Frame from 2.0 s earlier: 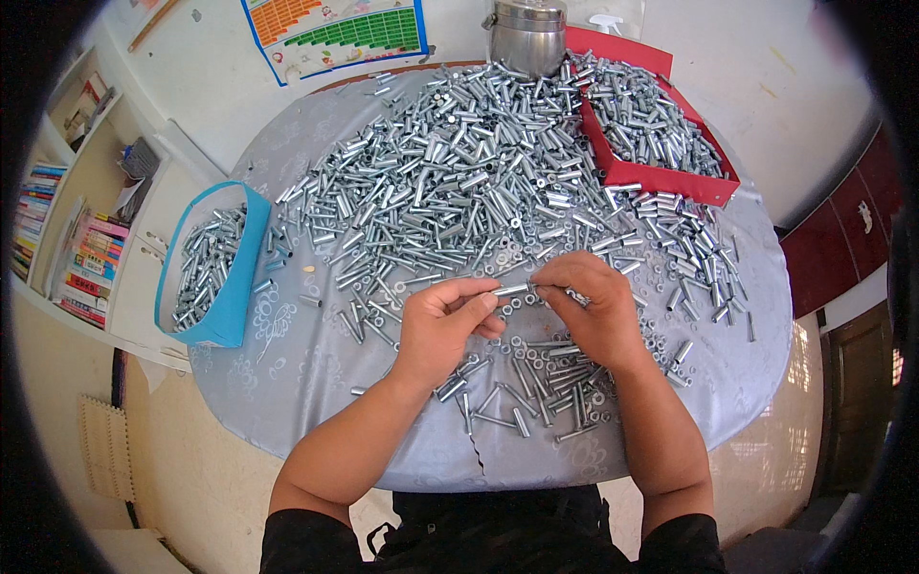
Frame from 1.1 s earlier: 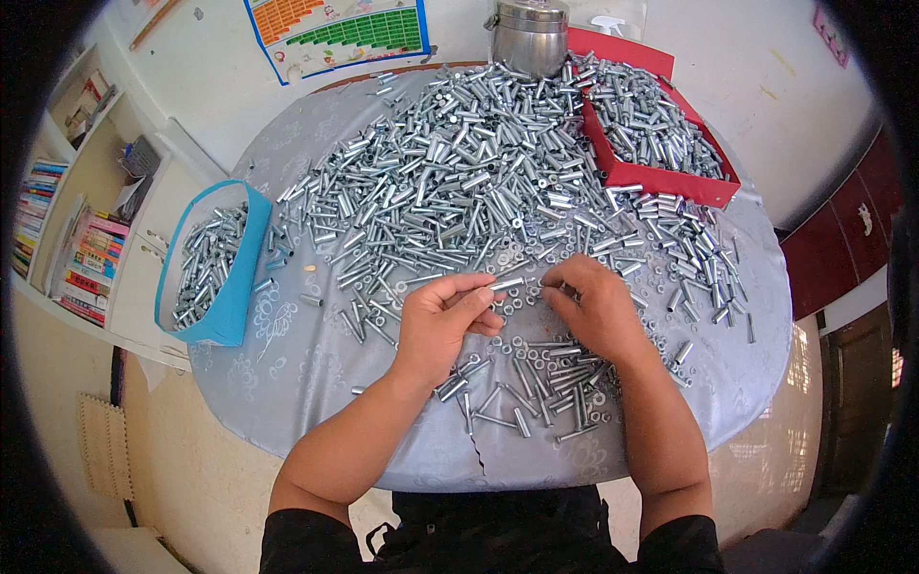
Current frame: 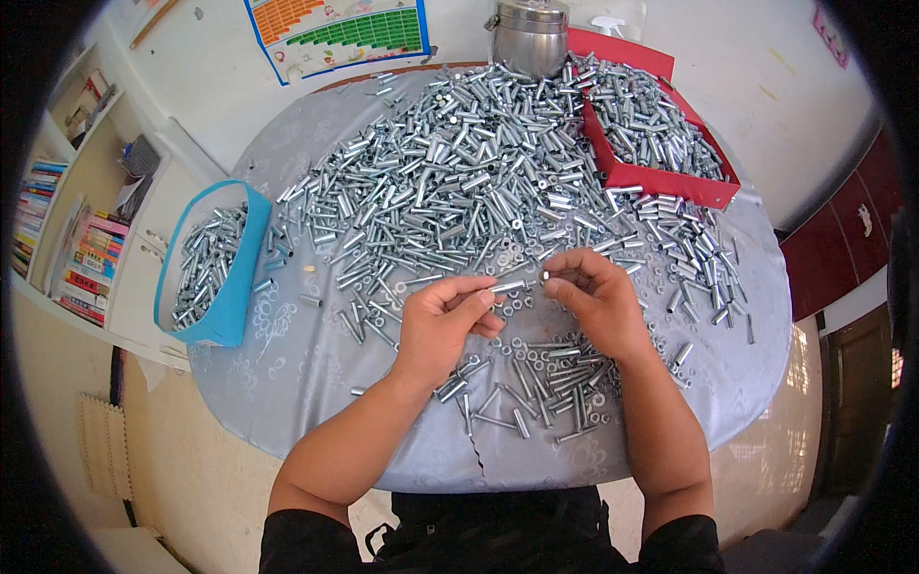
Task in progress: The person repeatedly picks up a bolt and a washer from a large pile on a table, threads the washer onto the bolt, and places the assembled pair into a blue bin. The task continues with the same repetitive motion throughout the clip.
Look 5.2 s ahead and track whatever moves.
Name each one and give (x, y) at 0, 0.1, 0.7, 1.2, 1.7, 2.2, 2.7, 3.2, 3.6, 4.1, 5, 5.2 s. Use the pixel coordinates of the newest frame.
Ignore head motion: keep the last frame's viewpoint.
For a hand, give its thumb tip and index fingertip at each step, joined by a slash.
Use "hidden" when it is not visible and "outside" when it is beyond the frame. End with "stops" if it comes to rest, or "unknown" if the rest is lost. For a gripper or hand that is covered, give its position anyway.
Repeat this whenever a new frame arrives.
silver bolt with metal sleeve: (505, 287) (507, 287) (513, 294) (510, 292) (510, 292) (510, 294) (514, 294) (531, 344) hidden hidden hidden hidden
small silver hex nut: (546, 276) (538, 282) (542, 292) (535, 287) (533, 290) (533, 292) (534, 291) hidden hidden hidden hidden hidden
silver threaded bolt: hidden hidden hidden hidden hidden hidden hidden hidden hidden (511, 268) (542, 274) (601, 240)
left hand: (486, 295)/(493, 281) (487, 295)/(493, 283) (493, 300)/(500, 286) (490, 297)/(499, 285) (489, 298)/(497, 284) (489, 297)/(497, 285) (493, 303)/(498, 288) (472, 290)/(478, 274) stops
right hand: (548, 287)/(548, 272) (544, 291)/(542, 277) (545, 290)/(550, 302) (544, 286)/(546, 295) (541, 297)/(542, 293) (538, 300)/(537, 291) (536, 301)/(535, 296) (548, 316)/(543, 309) (634, 223)/(608, 209) (575, 264)/(572, 247) (547, 282)/(538, 263) (579, 253)/(573, 243)

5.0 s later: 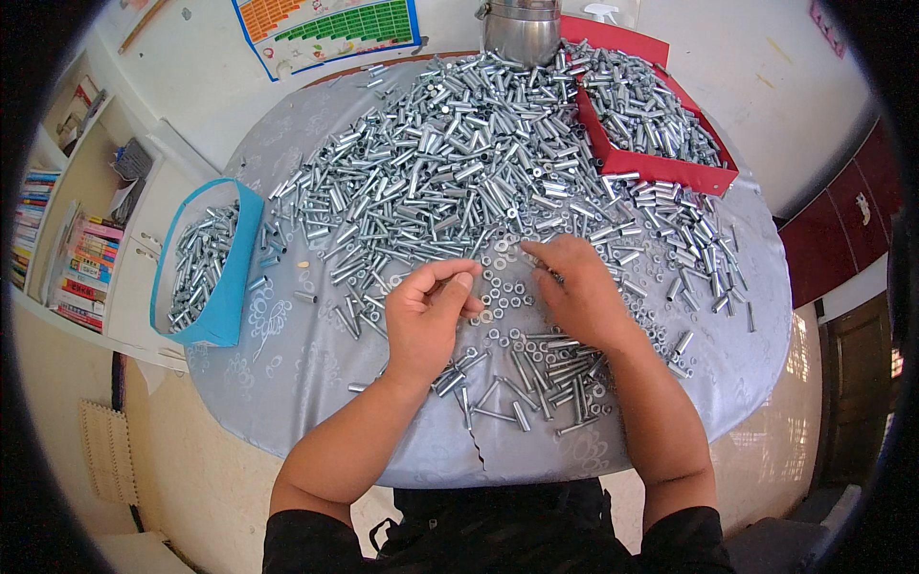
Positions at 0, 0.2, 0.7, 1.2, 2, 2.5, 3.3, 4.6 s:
silver threaded bolt: (540, 264) (600, 229) (511, 288) (512, 295) (494, 275) (514, 312) (503, 286) (506, 276)
silver metal sleeve: hidden hidden hidden (585, 210) (538, 275) (529, 279) (515, 284) (512, 273)
left hand: (465, 279)/(473, 266) (469, 279)/(475, 267) (495, 298)/(499, 278) (486, 291)/(492, 280) (469, 279)/(473, 266) (490, 292)/(498, 279) (485, 287)/(494, 277) (485, 286)/(493, 269)
right hand: (545, 272)/(535, 253) (577, 242)/(571, 232) (529, 296)/(523, 286) (609, 237)/(607, 220) (549, 289)/(544, 271) (536, 285)/(537, 285) (540, 290)/(536, 280) (556, 273)/(558, 262)

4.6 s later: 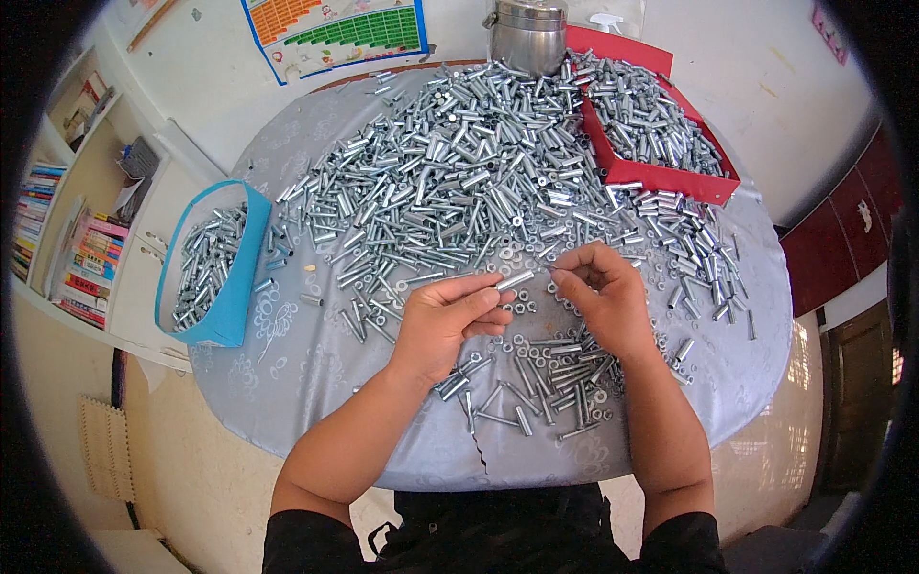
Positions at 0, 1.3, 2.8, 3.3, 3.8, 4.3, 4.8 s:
small silver washer: (550, 267) (537, 285) hidden hidden hidden hidden hidden
small silver hex nut: hidden hidden hidden hidden hidden (546, 267) (543, 285)
right hand: (558, 280)/(560, 270) (552, 286)/(551, 279) (538, 278)/(538, 270) (541, 277)/(537, 270) (559, 293)/(560, 277) (548, 277)/(545, 268) (545, 284)/(547, 292)

